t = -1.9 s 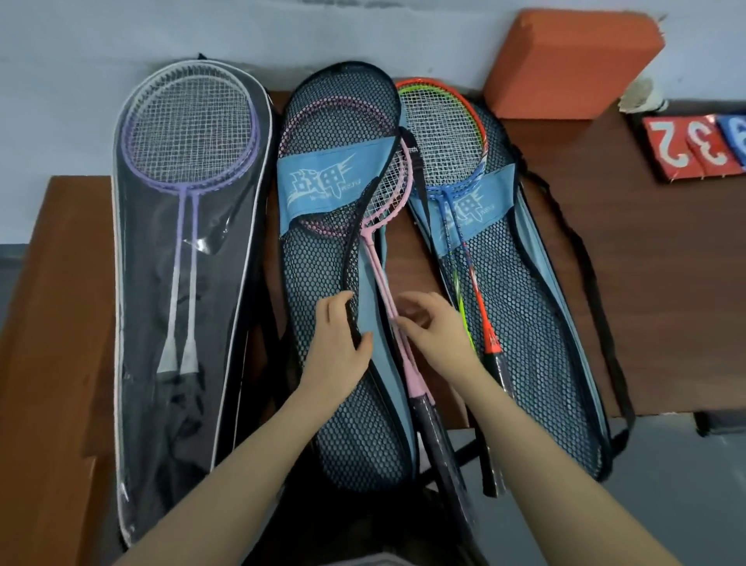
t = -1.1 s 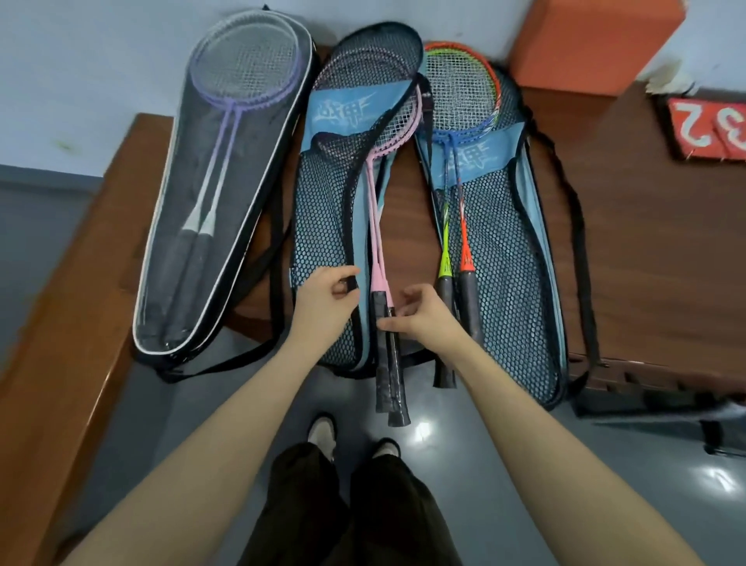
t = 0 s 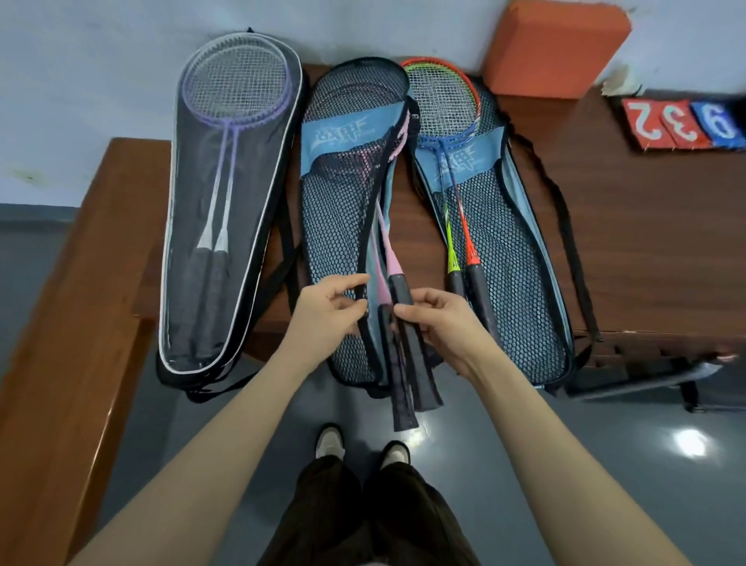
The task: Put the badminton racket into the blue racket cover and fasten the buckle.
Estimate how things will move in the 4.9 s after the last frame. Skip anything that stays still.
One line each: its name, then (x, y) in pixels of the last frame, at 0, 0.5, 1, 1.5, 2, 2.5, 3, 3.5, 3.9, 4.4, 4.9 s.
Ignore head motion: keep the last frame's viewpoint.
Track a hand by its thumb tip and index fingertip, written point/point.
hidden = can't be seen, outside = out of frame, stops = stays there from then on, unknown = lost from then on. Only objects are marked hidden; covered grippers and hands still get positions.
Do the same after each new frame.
blue mesh racket cover: (342, 216) (341, 217) (345, 220) (346, 217) (353, 216) (392, 219) (413, 212) (389, 199) (380, 207) (383, 174) (383, 162)
pink badminton racket: (380, 216) (359, 203) (361, 204) (361, 204) (361, 204) (400, 201) (418, 201) (404, 197) (392, 199) (392, 175) (397, 165)
pink badminton racket: (377, 239) (377, 239) (372, 243) (364, 211) (374, 209) (406, 201) (425, 201) (408, 195) (396, 196) (398, 172) (402, 162)
left hand: (362, 303)/(366, 276) (363, 293)/(366, 262) (366, 304)/(367, 276) (360, 283)/(363, 252) (366, 284)/(368, 257) (435, 280)/(432, 251) (442, 258)/(438, 235) (361, 176)/(345, 157) (355, 183)/(343, 188) (389, 104)/(386, 106) (396, 81)/(398, 76)
right hand: (394, 312)/(393, 303) (369, 280)/(375, 277) (380, 351)/(392, 350) (365, 288)/(377, 295) (404, 324)/(398, 297) (459, 305)/(456, 288) (479, 269)/(481, 267) (410, 164)/(424, 160) (398, 163)/(407, 149) (404, 121)/(406, 114) (401, 107)/(400, 103)

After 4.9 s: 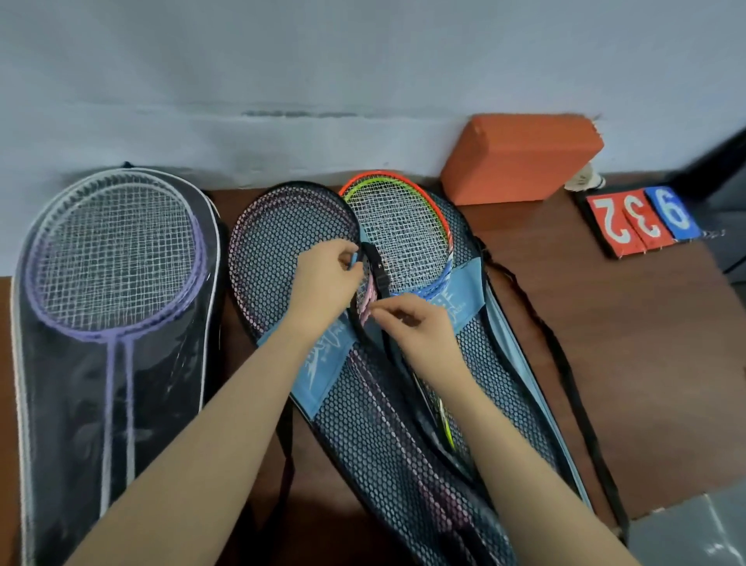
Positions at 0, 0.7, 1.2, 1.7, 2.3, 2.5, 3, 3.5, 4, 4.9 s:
blue mesh racket cover: (361, 391) (361, 391) (375, 391) (377, 394) (379, 397) (381, 398) (389, 410) (404, 433) (444, 434) (477, 496)
pink badminton racket: (382, 403) hidden hidden hidden hidden hidden (413, 450) (421, 461) (455, 456) (486, 507)
pink badminton racket: (390, 403) (385, 402) (393, 404) (396, 408) (401, 416) (406, 421) (422, 448) (434, 461) (472, 459) (505, 510)
left hand: (358, 260)/(357, 246) (339, 268)/(339, 240) (352, 284)/(353, 253) (353, 282)/(355, 249) (350, 259)/(358, 233) (363, 261)/(370, 253) (360, 249)/(365, 237) (401, 323)/(399, 326) (452, 342)/(452, 321) (464, 397)/(460, 396)
right hand: (374, 312)/(371, 304) (383, 254)/(380, 247) (377, 237)/(384, 233) (372, 259)/(373, 255) (382, 259)/(376, 258) (391, 269)/(384, 266) (436, 339)/(432, 338) (437, 351)/(433, 350) (488, 397)/(485, 396) (560, 500)/(564, 504)

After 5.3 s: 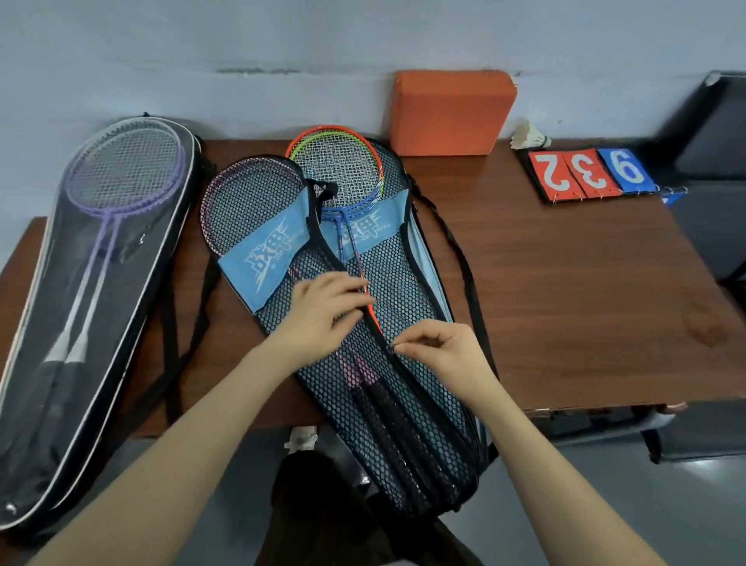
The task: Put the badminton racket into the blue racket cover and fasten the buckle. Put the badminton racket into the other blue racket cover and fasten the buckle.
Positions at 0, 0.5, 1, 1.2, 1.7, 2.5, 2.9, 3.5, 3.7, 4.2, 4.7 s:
blue mesh racket cover: (321, 327) (327, 299) (331, 291) (335, 286) (341, 275) (327, 268) (325, 292) (315, 296) (298, 290) (187, 285) (32, 306)
pink badminton racket: hidden hidden hidden hidden hidden (330, 270) (321, 287) (305, 290) (285, 280) (168, 267) (23, 295)
pink badminton racket: hidden hidden hidden hidden hidden (338, 268) (330, 285) (315, 287) (298, 278) (189, 265) (52, 292)
left hand: (360, 307)/(373, 298) (358, 279)/(361, 287) (414, 327)/(416, 330) (419, 312)/(417, 318) (430, 293)/(432, 295) (351, 322)/(315, 302) (315, 321)/(295, 296) (298, 303)/(278, 275) (263, 287)/(245, 254) (134, 254)/(117, 209) outside
right hand: (397, 348)/(394, 346) (427, 335)/(424, 333) (446, 338)/(445, 334) (458, 339)/(455, 338) (495, 387)/(497, 389) (399, 290)/(390, 271) (377, 307)/(368, 285) (345, 277)/(337, 252) (320, 263)/(315, 236) (208, 249)/(213, 220) (45, 278)/(50, 253)

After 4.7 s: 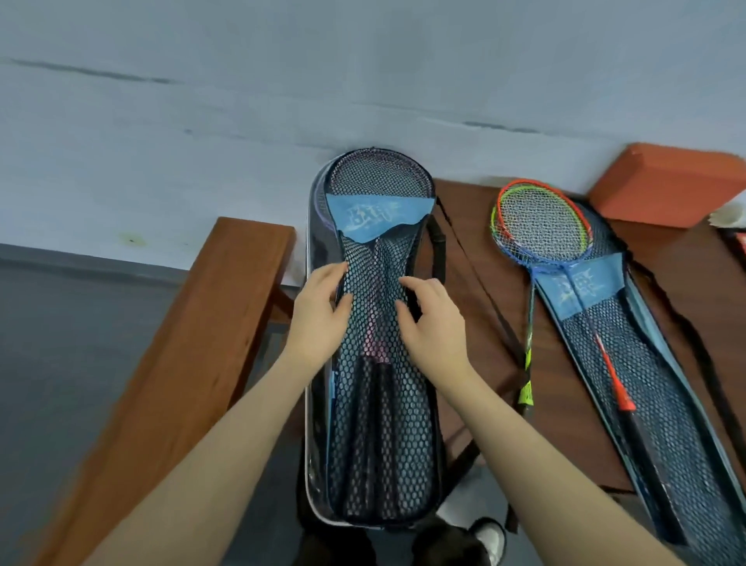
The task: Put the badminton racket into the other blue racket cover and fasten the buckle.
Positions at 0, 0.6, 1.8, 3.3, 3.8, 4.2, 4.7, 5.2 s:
blue mesh racket cover: (374, 321) (356, 329) (347, 312) stops
pink badminton racket: (371, 309) (355, 312) (365, 303) stops
pink badminton racket: (381, 309) (366, 313) (373, 307) stops
blue mesh racket cover: (629, 368) (629, 368) (629, 368) (629, 368) (629, 368) (629, 368) (629, 368) (619, 350)
green and blue badminton racket: (530, 321) (530, 321) (516, 308) (527, 300) (534, 320) (538, 319) (594, 318) (604, 322)
left hand: (346, 293)/(346, 259) (317, 327)/(309, 305) (501, 391)/(498, 384) (511, 395)/(496, 371) (486, 400)/(474, 373) (468, 387)/(454, 361) (570, 363)/(561, 349) (597, 366)/(575, 342)
right hand: (399, 299)/(401, 277) (386, 323)/(392, 303) (501, 346)/(506, 339) (530, 376)/(523, 366) (529, 382)/(533, 364) (526, 385)/(535, 357) (621, 391)/(618, 362) (638, 386)/(630, 361)

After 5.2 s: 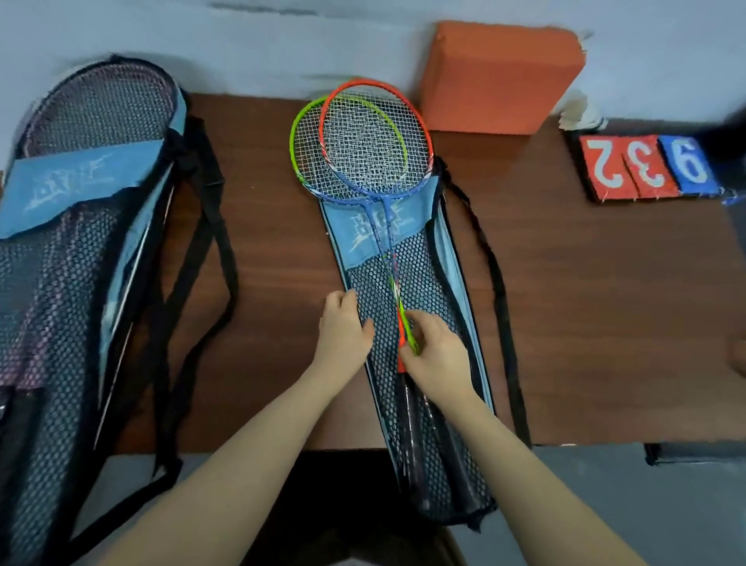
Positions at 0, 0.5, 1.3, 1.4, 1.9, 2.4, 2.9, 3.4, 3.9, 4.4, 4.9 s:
blue mesh racket cover: (406, 298) (401, 291) (360, 321) (367, 319) (376, 318) (394, 318) (400, 325) (417, 327) (416, 324) (398, 321) (384, 314)
green and blue badminton racket: (386, 268) (381, 256) (391, 266) (412, 262) (508, 299) (508, 300) (506, 303) (508, 311) (508, 311) (499, 306) (505, 296)
orange and blue badminton racket: (394, 263) (392, 252) (399, 261) (420, 259) (516, 296) (515, 299) (526, 292) (512, 281) (522, 302) (498, 304) (503, 293)
left hand: (368, 322)/(354, 295) (360, 292)/(353, 262) (317, 313)/(301, 285) (331, 309)/(315, 282) (441, 304)/(412, 280) (406, 291)/(406, 266) (425, 300)/(424, 275) (449, 306)/(454, 287) (440, 299)/(434, 274) (418, 296)/(413, 273) (412, 277)/(407, 254)
right hand: (403, 341)/(404, 311) (387, 277)/(396, 245) (406, 299)/(403, 270) (429, 297)/(428, 268) (529, 337)/(523, 307) (523, 321)/(524, 303) (517, 307)/(531, 308) (515, 292)/(516, 287) (532, 320)/(524, 304) (501, 317)/(506, 301) (504, 304)/(506, 271)

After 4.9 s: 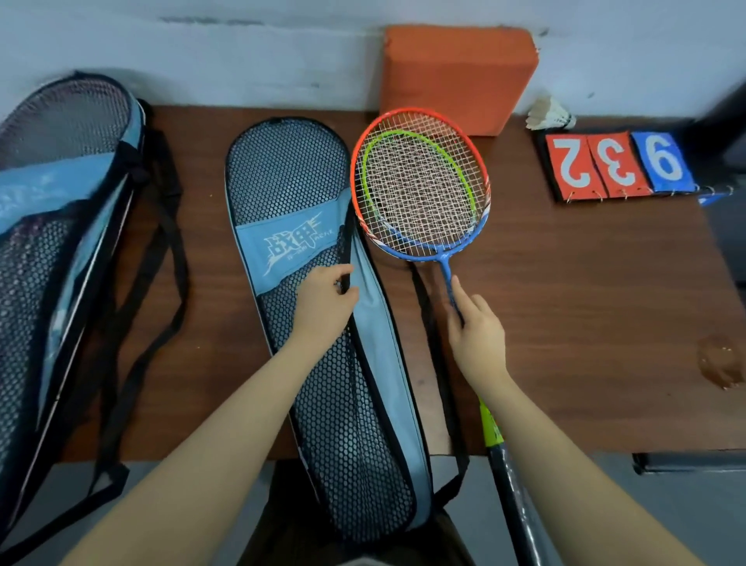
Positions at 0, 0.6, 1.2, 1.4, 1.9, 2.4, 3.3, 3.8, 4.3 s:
blue mesh racket cover: (329, 321) (347, 297) (355, 307) (347, 298) (339, 301) (327, 302) (282, 305) (262, 288) (263, 299)
green and blue badminton racket: (452, 301) (496, 365) (482, 372) (490, 385) (482, 392) (469, 389) (356, 330) (311, 288) (310, 302)
orange and blue badminton racket: (453, 298) (493, 360) (482, 366) (491, 378) (483, 385) (466, 384) (361, 326) (317, 286) (318, 302)
left hand: (354, 284)/(351, 260) (378, 253)/(367, 229) (394, 267)/(382, 234) (378, 259)/(369, 224) (361, 258)/(340, 218) (355, 260)/(325, 229) (312, 285)/(313, 249) (268, 285)/(273, 255) (300, 335)/(282, 293)
right hand: (453, 309)/(455, 276) (499, 369)/(490, 334) (472, 373)/(468, 353) (482, 384)/(474, 361) (475, 397)/(470, 377) (460, 381)/(454, 367) (349, 321)/(347, 316) (302, 273)/(305, 267) (323, 317)/(327, 300)

